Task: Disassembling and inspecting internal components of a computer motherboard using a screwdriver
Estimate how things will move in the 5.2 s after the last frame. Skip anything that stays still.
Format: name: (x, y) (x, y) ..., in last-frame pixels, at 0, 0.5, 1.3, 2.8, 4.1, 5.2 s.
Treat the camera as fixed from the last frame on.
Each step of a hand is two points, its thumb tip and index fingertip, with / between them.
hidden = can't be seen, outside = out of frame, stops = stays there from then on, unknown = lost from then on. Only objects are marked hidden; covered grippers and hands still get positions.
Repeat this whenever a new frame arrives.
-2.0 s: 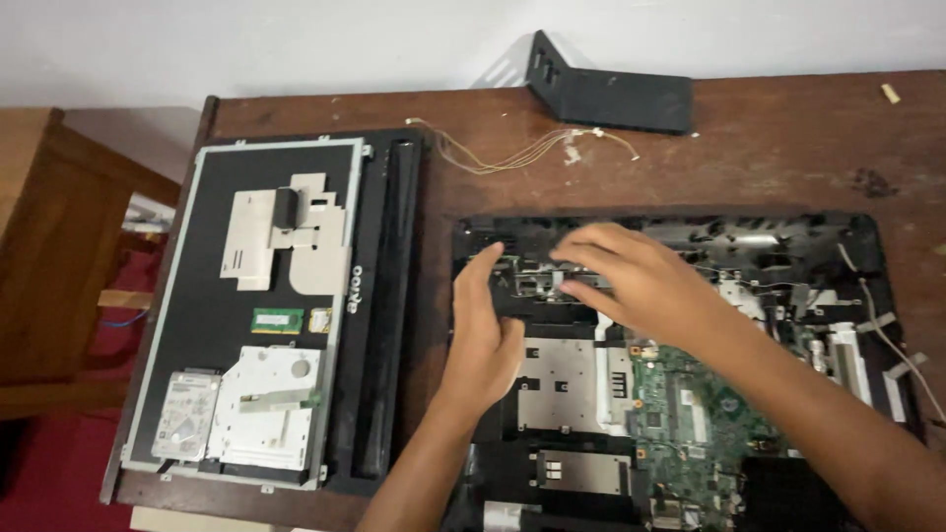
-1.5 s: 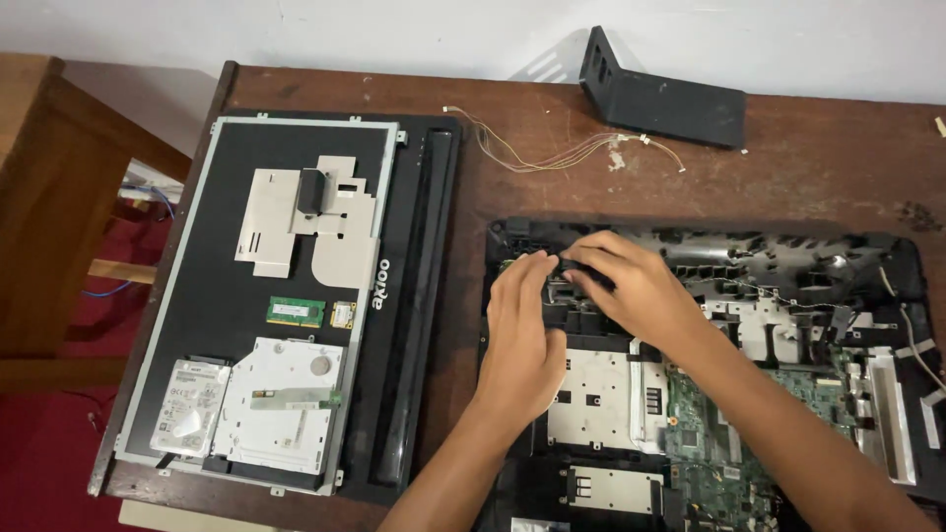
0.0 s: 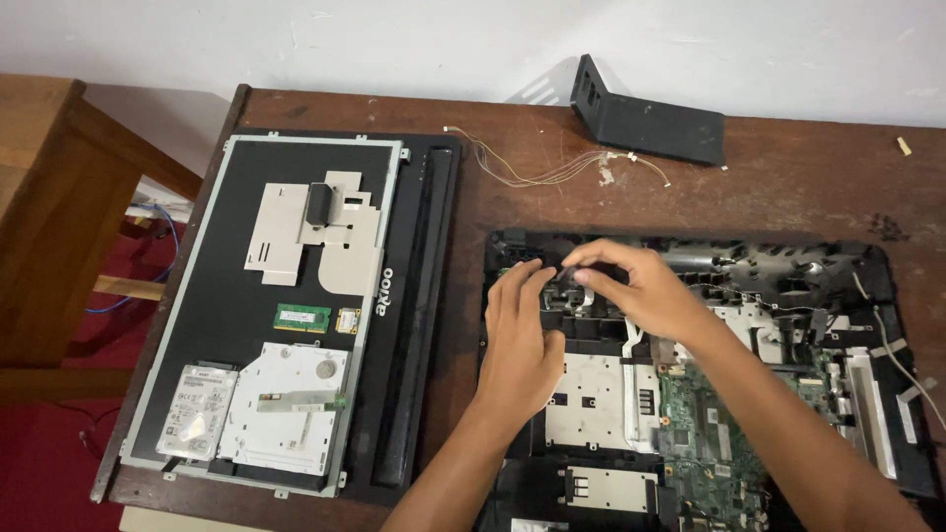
left hand: (539, 332)/(556, 272) (541, 330)/(553, 271) (541, 334)/(553, 273) (545, 336)/(554, 271) (557, 317)/(567, 287) (502, 475)/(498, 436)
right hand: (578, 273)/(563, 258) (588, 302)/(570, 297) (558, 290)/(581, 302) (567, 287)/(557, 276) outside/(902, 497) outside

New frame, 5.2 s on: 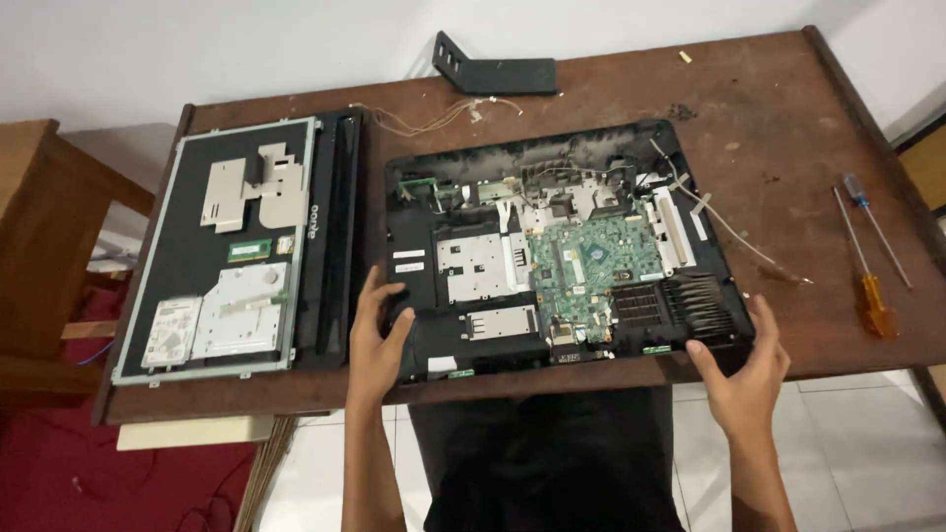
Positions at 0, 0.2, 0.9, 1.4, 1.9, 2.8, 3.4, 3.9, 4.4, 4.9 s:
right hand: (694, 344)/(760, 297) (726, 321)/(748, 292) (727, 291)/(733, 273) (733, 295)/(742, 281) (735, 292)/(746, 276) (607, 360)/(615, 342) (547, 399)/(551, 366) (550, 397)/(552, 369) (551, 389)/(567, 364) (548, 387)/(561, 369)

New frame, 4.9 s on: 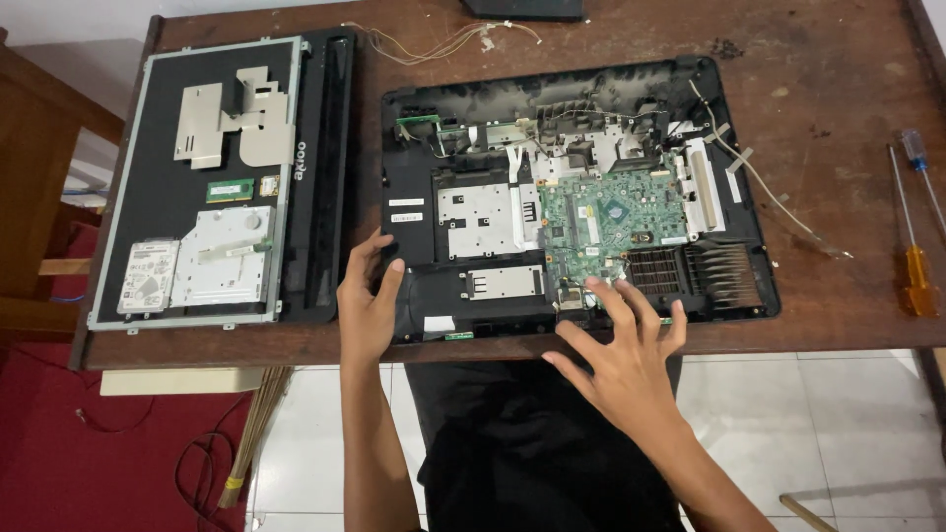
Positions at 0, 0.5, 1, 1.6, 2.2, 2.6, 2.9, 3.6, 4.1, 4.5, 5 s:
right hand: (549, 350)/(564, 332) (564, 340)/(569, 330) (559, 333)/(563, 332) (560, 330)/(569, 328) (562, 333)/(570, 331) (561, 332)/(569, 332) (560, 332)/(568, 330) (559, 329)/(569, 329) (562, 332)/(566, 327) (563, 325)/(567, 322) (584, 308)/(574, 304)

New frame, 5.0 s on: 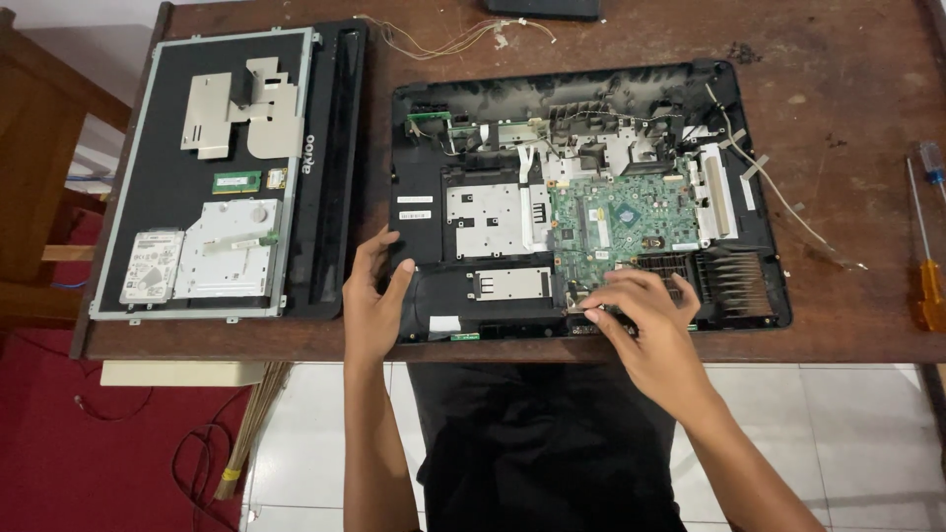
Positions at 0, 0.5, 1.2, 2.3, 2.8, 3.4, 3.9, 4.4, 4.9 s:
right hand: (593, 314)/(582, 310) (587, 316)/(583, 311) (581, 335)/(575, 316) (580, 339)/(580, 325) (571, 338)/(569, 330) (568, 335)/(565, 326) (602, 316)/(598, 310) (615, 307)/(609, 303) (570, 334)/(569, 330)

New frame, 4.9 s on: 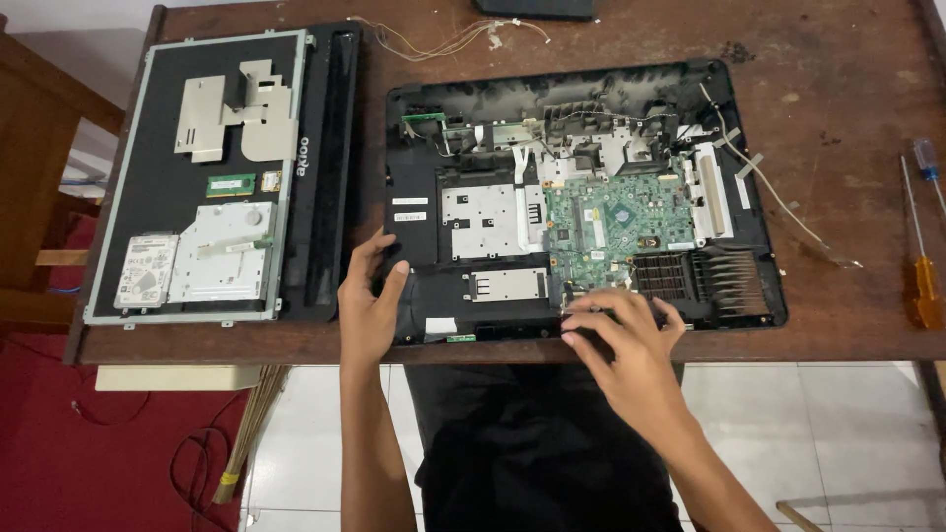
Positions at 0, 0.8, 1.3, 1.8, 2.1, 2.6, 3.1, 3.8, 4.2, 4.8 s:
right hand: (566, 336)/(565, 331) (565, 334)/(566, 336) (567, 349)/(564, 332) (581, 349)/(585, 320) (575, 346)/(577, 325) (591, 343)/(602, 317) (597, 333)/(596, 328) stops

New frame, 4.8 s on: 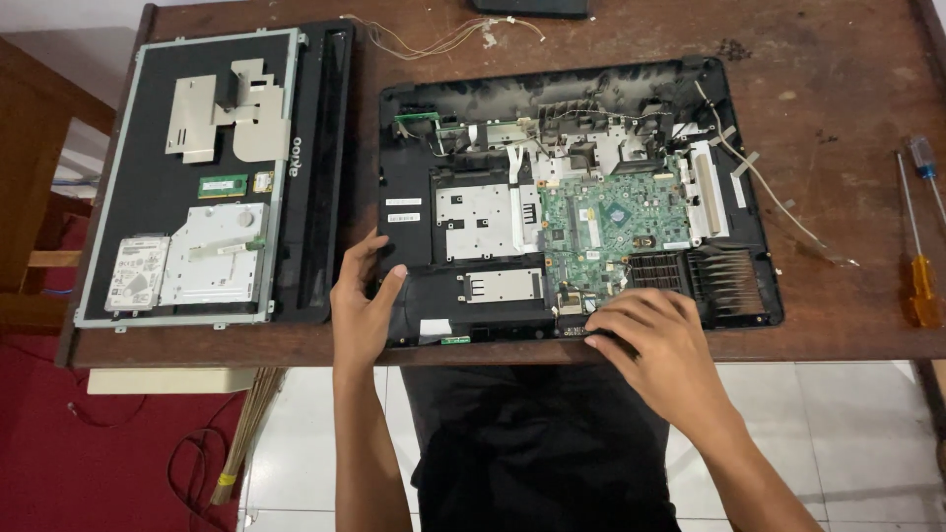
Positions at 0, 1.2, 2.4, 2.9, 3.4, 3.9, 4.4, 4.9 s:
small narrow circuit board: (582, 331) (587, 330) (584, 332) (586, 333) (595, 336) (594, 339) stops
left hand: (400, 266)/(385, 240) (404, 267)/(386, 241) (402, 268)/(388, 241) (403, 271)/(388, 246) (399, 270)/(384, 247) (389, 268)/(380, 247) (379, 275)/(377, 257) (393, 291)/(391, 273)
right hand: (590, 335)/(587, 326) (592, 345)/(600, 327) (602, 341)/(601, 344) (603, 336)/(605, 336) (626, 340)/(630, 330) (632, 340)/(620, 329) (631, 345)/(624, 335) (612, 345)/(618, 334)

